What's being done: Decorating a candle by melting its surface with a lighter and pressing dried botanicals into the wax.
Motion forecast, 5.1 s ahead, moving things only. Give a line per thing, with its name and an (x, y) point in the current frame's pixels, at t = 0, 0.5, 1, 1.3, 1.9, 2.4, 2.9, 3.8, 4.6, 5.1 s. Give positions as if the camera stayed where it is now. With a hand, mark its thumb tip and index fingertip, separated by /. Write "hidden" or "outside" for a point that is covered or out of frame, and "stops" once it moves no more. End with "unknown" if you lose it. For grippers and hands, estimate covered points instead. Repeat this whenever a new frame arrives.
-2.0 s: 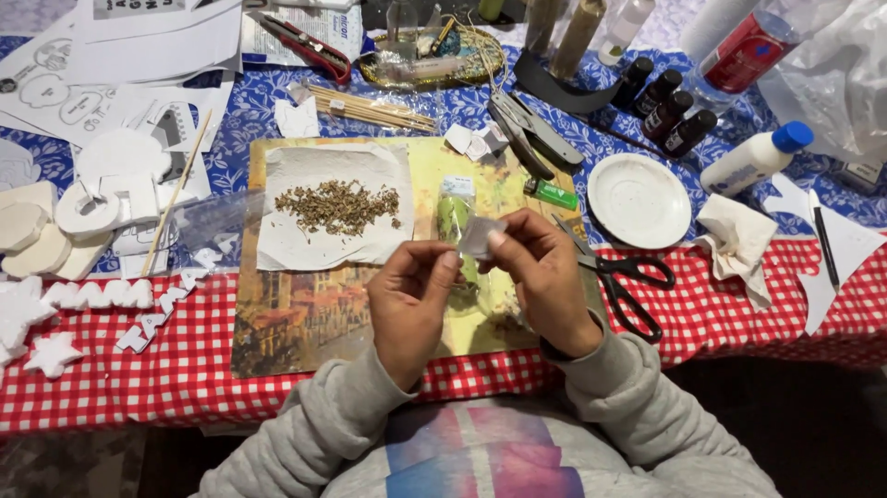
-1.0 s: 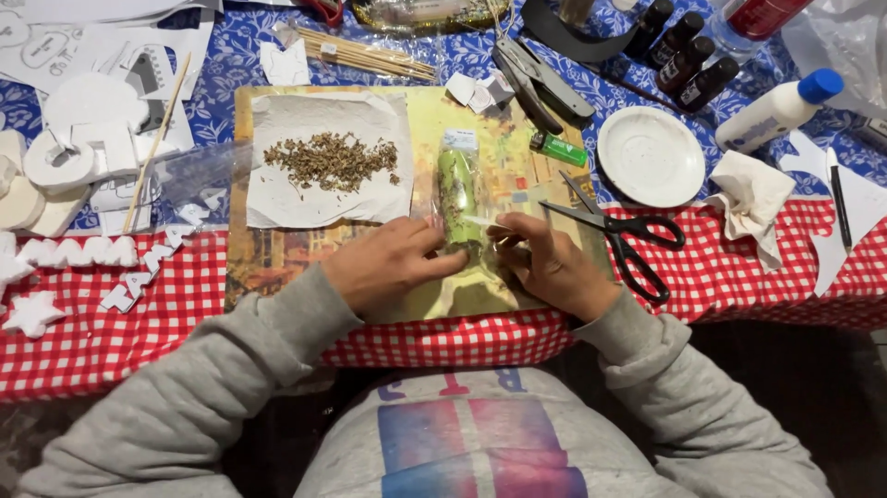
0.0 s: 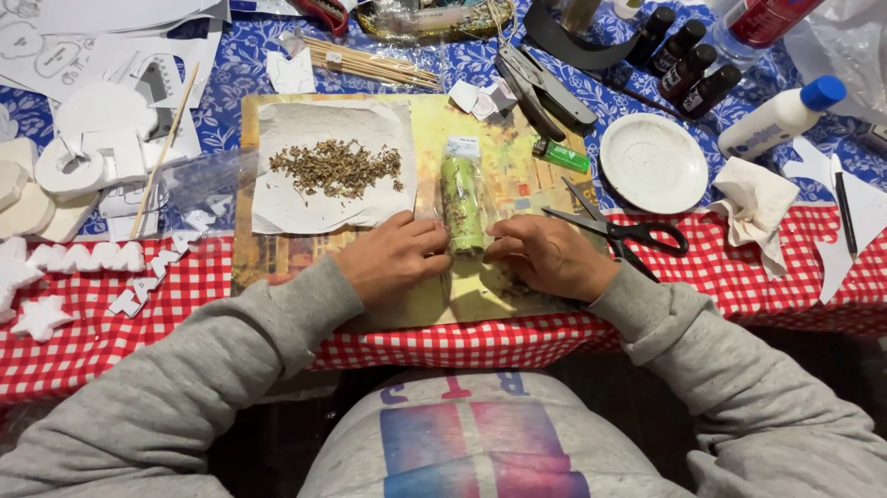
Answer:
small white paper label: (472, 249) (475, 233) (478, 217) (494, 206) (486, 207) (480, 215) hidden hidden hidden (469, 253)
left hand: (429, 267)/(439, 258) (449, 262)/(450, 254) (462, 259)/(456, 240) (463, 255)/(455, 235) (462, 256)/(455, 229) (459, 251)/(453, 223) (460, 253)/(454, 228) (456, 256)/(452, 231) (461, 269)/(454, 228) (453, 264)/(455, 233)
right hand: (503, 259)/(496, 229) (486, 264)/(492, 232) (480, 258)/(498, 214) (476, 256)/(507, 206) (478, 258)/(497, 207) (487, 257)/(497, 211) (492, 269)/(488, 250) (477, 262)/(468, 243) (475, 264)/(475, 240) (475, 265)/(476, 203)

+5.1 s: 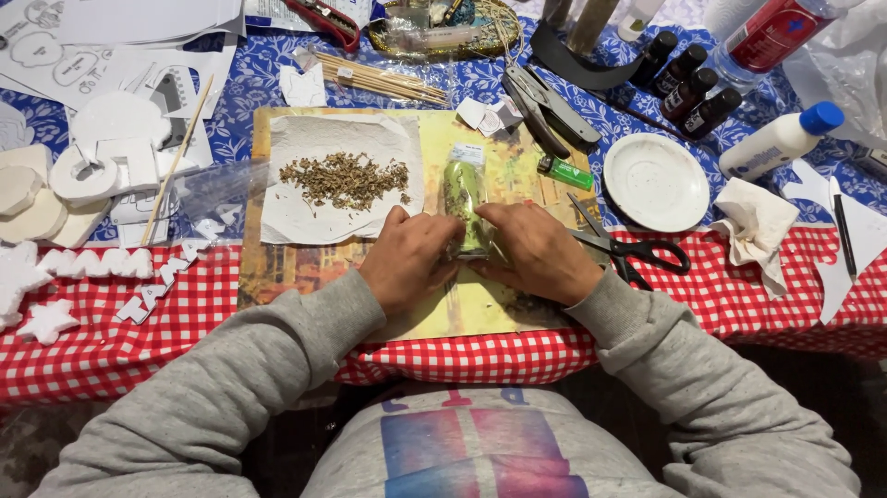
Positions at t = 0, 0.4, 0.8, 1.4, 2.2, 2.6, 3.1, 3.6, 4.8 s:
green herb-decorated candle in clear bag: (464, 202) (463, 200) (464, 202) (466, 203) (467, 206) (468, 208) (466, 206) (464, 202) (491, 202)
left hand: (456, 267)/(458, 236) (467, 266)/(455, 241) (459, 259)/(453, 252) (463, 258)/(454, 250) (458, 265)/(454, 254) (456, 274)/(449, 249) (457, 273)/(449, 252) (454, 189)/(433, 176) (470, 223)/(479, 178)
right hand: (478, 268)/(480, 207) (480, 263)/(483, 213) (486, 259)/(489, 242) (489, 257)/(495, 245) (494, 258)/(496, 245) (486, 274)/(502, 249) (485, 274)/(500, 253) (480, 179)/(482, 185) (512, 183)/(509, 173)

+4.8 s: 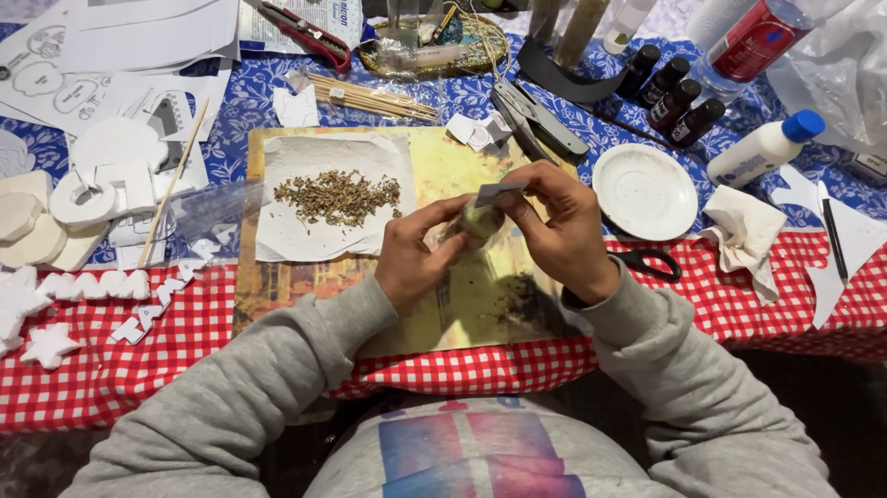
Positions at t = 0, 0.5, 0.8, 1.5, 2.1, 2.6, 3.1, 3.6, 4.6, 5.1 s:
green herb-decorated candle in clear bag: (484, 219) (488, 217) (479, 225) (490, 217) (489, 220) (484, 231) (488, 230) (493, 229) (486, 224) outside
left hand: (464, 239)/(472, 195) (467, 243)/(472, 189) (459, 258)/(462, 214) (462, 257)/(457, 222) (456, 264)/(455, 216) (477, 266)/(472, 210) (486, 268)/(477, 216) (485, 263)/(481, 225) (489, 264)/(484, 220) (486, 273)/(463, 193)
right hand: (502, 200)/(499, 191) (493, 196)/(501, 183) (490, 222)/(497, 177) (472, 243)/(482, 194) (472, 242)/(475, 198) (499, 219)/(489, 200) (513, 204)/(498, 195) (512, 202)/(501, 193) (514, 194)/(513, 186) outside

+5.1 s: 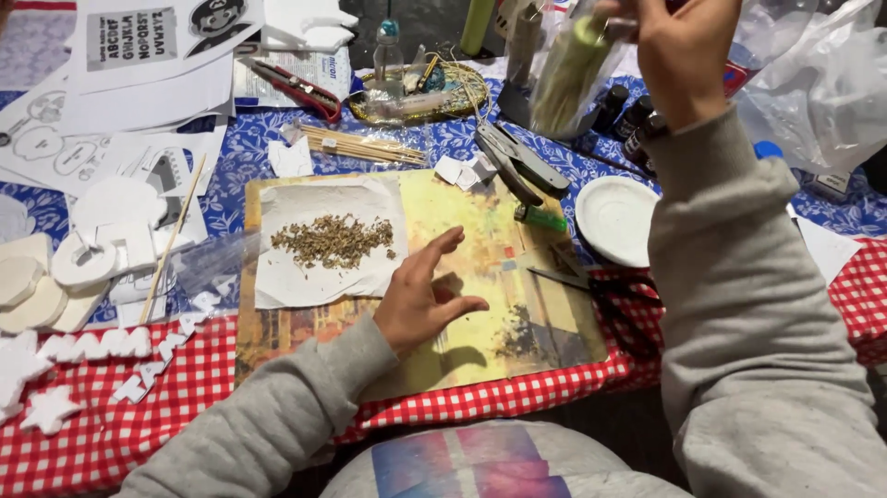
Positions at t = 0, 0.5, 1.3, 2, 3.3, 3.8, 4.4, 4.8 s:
green herb-decorated candle in clear bag: (570, 72) (584, 53) (595, 39) (598, 40) (602, 53) stops
plain green pillar candle: (475, 28) (475, 28) (475, 28) (475, 28) hidden hidden (557, 79) (528, 155)
white paper napkin with dried botanicals: (331, 242) (331, 242) (331, 242) (331, 242) (331, 242) (331, 242) (321, 233) (395, 263)
left hand: (486, 307)/(458, 228) (482, 314)/(464, 233) (481, 321)/(467, 245) (481, 322)/(468, 243) (479, 312)/(476, 283) (471, 306)/(474, 279) (397, 306)/(396, 284) (465, 319)/(464, 314)

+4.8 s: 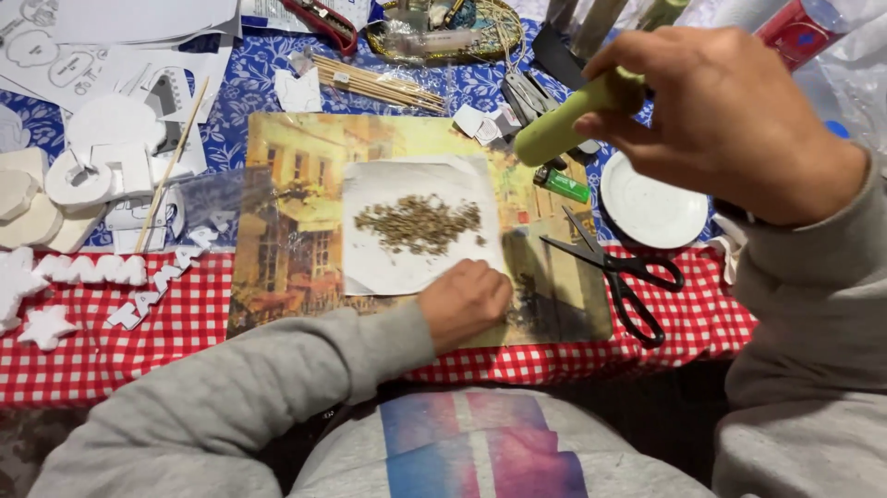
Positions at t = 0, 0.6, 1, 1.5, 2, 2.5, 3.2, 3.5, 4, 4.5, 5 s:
plain green pillar candle: (575, 120) (470, 203) (458, 230) (460, 228) (437, 216) (434, 193) (430, 192) (446, 166) (449, 169) (457, 174) (458, 174)
white paper napkin with dried botanicals: (420, 225) (461, 224) stops
green lighter: (563, 184) (563, 184) (563, 184) (563, 184) (576, 182) (579, 181) (517, 216) (514, 207) (513, 216) (521, 196) (498, 222)
left hand: (487, 289)/(486, 284) (469, 254)/(458, 169) (452, 259)/(460, 211) (455, 246)/(459, 197) (428, 177)/(456, 209) (431, 167)/(453, 177) (453, 178)/(451, 152) (469, 151)/(470, 131) (474, 140)/(473, 128) (482, 144)/(479, 135) (480, 143)/(482, 134)
right hand: (588, 123)/(601, 71) (491, 199)/(494, 163) (495, 212)/(482, 210) (500, 193)/(490, 192) (577, 193)/(588, 172) (575, 194)/(579, 168) (507, 188)/(488, 184) (513, 179)/(504, 179) (513, 187)/(506, 189) (528, 172)/(517, 159) (504, 198)/(474, 174)

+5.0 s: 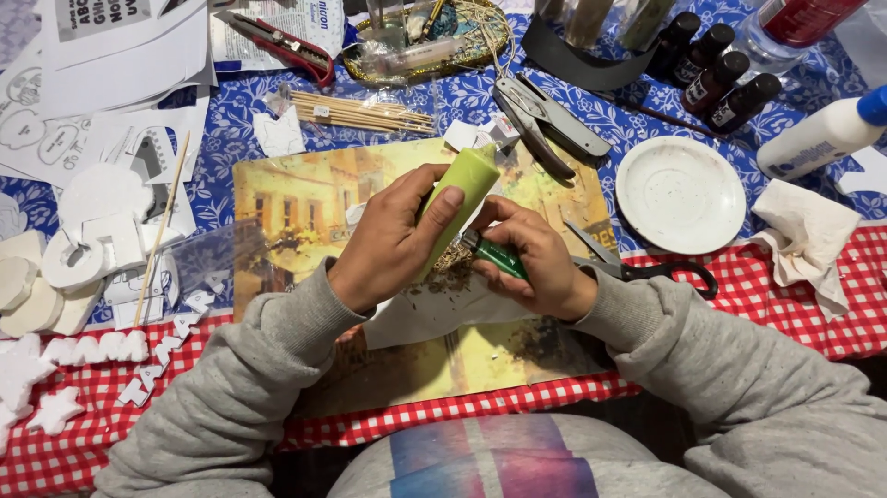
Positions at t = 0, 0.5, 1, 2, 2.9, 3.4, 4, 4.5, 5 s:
green lighter: (495, 255) (515, 227) (511, 231) (479, 273) (499, 251) (474, 281) (514, 228) (499, 249) (506, 241)
right hand: (496, 234)/(463, 212) (517, 203)/(506, 194) (514, 206)/(504, 199) (480, 252)/(459, 248) (500, 226)/(474, 212) (477, 263)/(455, 259) (516, 202)/(508, 200) (502, 229)/(478, 220) (509, 219)/(502, 217)

